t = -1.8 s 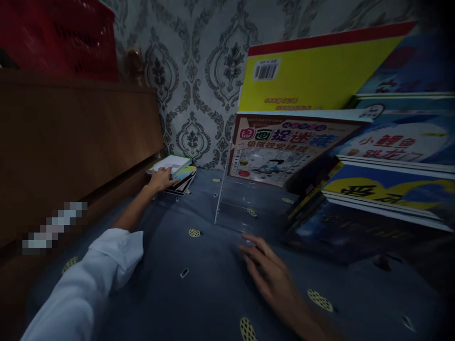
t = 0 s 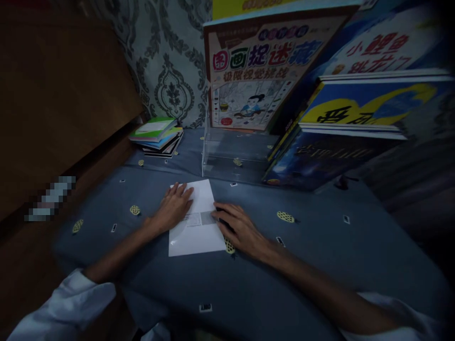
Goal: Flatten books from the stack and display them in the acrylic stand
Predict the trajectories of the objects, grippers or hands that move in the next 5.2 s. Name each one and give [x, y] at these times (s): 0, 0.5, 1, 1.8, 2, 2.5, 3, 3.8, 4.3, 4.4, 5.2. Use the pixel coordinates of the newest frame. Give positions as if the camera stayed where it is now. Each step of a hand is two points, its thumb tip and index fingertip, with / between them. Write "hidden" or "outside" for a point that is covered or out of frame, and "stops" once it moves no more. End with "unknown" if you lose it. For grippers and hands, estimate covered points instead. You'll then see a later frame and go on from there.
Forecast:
thin white booklet: [196, 216] [215, 230] stops
left hand: [189, 201]/[192, 190] [220, 213]/[238, 205] [206, 203]/[211, 195] [198, 206]/[205, 197] [192, 215]/[202, 208] [172, 274]/[189, 266] [200, 218]/[210, 212] [229, 237]/[245, 232] [222, 289]/[247, 290] [218, 272]/[241, 269] [199, 213]/[200, 199]
right hand: [218, 221]/[209, 216] [232, 223]/[218, 220] [229, 221]/[217, 215] [236, 211]/[230, 200] [236, 212]/[229, 201] [236, 213]/[229, 201] [236, 213]/[228, 201] [242, 204]/[237, 184] [235, 214]/[230, 200] [233, 218]/[228, 204] [235, 239]/[231, 214]

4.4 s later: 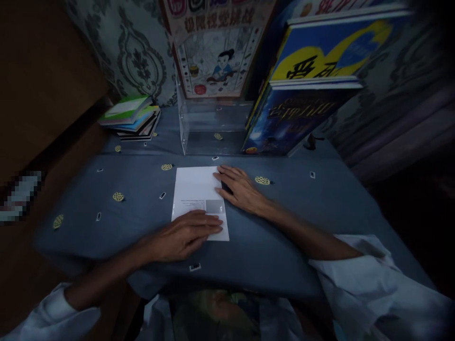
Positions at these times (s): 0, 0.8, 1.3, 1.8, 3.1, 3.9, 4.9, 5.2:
thin white booklet: [199, 201] [199, 201] [201, 200] [209, 179] [218, 40] [210, 39] [209, 41] [211, 45]
left hand: [204, 235]/[224, 229] [184, 189]/[184, 176] [186, 187]/[189, 174] [187, 174]/[187, 161] [175, 52]/[183, 51] [177, 46]/[179, 56] [178, 48]/[181, 58] [178, 52]/[180, 60]
right hand: [216, 188]/[211, 177] [220, 207]/[215, 186] [223, 208]/[217, 184] [232, 177]/[223, 179] [259, 20]/[251, 38] [251, 31]/outside [237, 60]/[242, 30] [237, 66]/[240, 38]

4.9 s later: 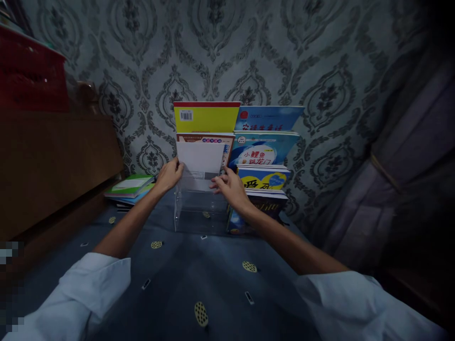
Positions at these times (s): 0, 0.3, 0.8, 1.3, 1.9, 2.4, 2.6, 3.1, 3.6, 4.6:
green book: [131, 185] [131, 185] [131, 185] [131, 185] [132, 184] [130, 187] [129, 192] [129, 247] [141, 279] [185, 337]
left hand: [181, 164]/[182, 167] [181, 166]/[182, 168] [181, 170]/[183, 168] [145, 194]/[145, 189] [134, 197]/[131, 192] [131, 197]/[132, 197] [130, 207]/[131, 206] [136, 279]/[136, 282] [151, 268]/[157, 255] [166, 279]/[171, 267]
right hand: [215, 177]/[216, 163] [215, 180]/[216, 165] [212, 191]/[214, 174] [198, 256]/[193, 242] [199, 257]/[194, 250] [198, 256]/[193, 252] [198, 257]/[193, 253] [198, 259]/[192, 253] [198, 261]/[192, 255] [172, 295]/[165, 267]

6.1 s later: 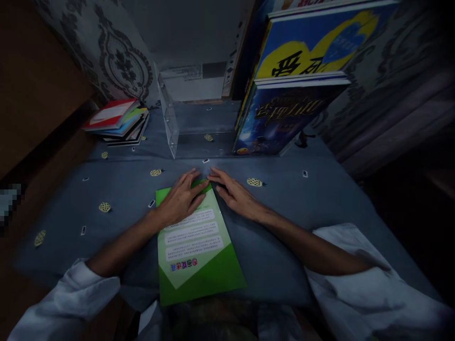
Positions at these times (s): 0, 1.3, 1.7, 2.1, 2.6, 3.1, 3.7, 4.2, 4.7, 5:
left hand: [205, 195]/[210, 184] [162, 208]/[164, 196] [175, 196]/[179, 186] [186, 181]/[190, 174] [184, 181]/[190, 173] [185, 181]/[190, 173] [185, 181]/[192, 171] [182, 182]/[192, 172] stops
right hand: [217, 187]/[207, 167] [210, 196]/[200, 185] [221, 205]/[211, 194] [229, 192]/[222, 183] [228, 192]/[223, 180] stops

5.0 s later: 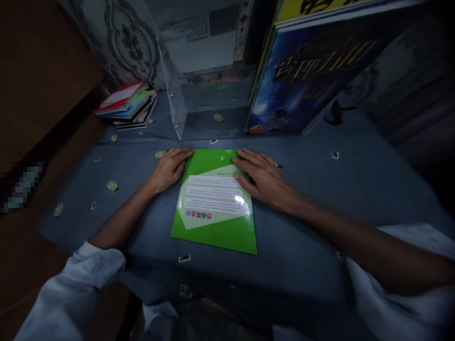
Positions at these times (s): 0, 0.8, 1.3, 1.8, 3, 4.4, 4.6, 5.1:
left hand: [184, 161]/[195, 154] [184, 160]/[195, 155] [184, 161]/[194, 154] [184, 160]/[195, 155] [191, 159]/[201, 154] [239, 158]/[246, 154] [238, 159]/[246, 156] [236, 163]/[249, 159]
right hand: [235, 174]/[229, 160] [235, 174]/[229, 161] [235, 174]/[229, 161] [235, 174]/[229, 161] [242, 171]/[233, 163] [256, 160]/[244, 150] stops

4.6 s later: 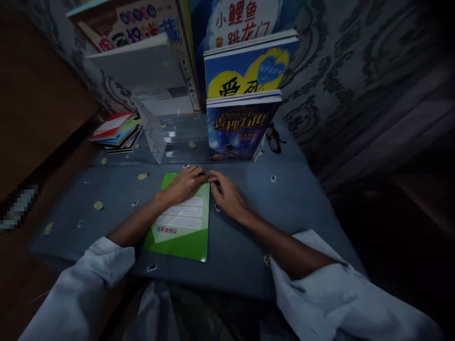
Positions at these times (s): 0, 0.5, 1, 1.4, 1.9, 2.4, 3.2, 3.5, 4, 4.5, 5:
green book: [181, 214] [181, 214] [181, 214] [181, 214] [181, 214] [181, 214] [181, 214] [181, 214] [175, 202] [170, 203] [169, 184]
left hand: [201, 182]/[209, 178] [199, 185]/[210, 181] [200, 192]/[211, 189] [198, 211]/[210, 210] [192, 260]/[209, 255] [173, 194]/[182, 186] [153, 228]/[164, 217] [149, 253]/[158, 240] [139, 227]/[152, 219] [130, 216]/[143, 208] [140, 178]/[155, 170]
right hand: [212, 184]/[205, 173] [213, 184]/[207, 173] [212, 183]/[203, 173] [211, 184]/[202, 174] [210, 185]/[202, 176] [207, 187]/[199, 182] [204, 190]/[199, 187] [204, 191]/[200, 184] [203, 191]/[202, 180] [201, 196]/[200, 188] [197, 200]/[190, 199]

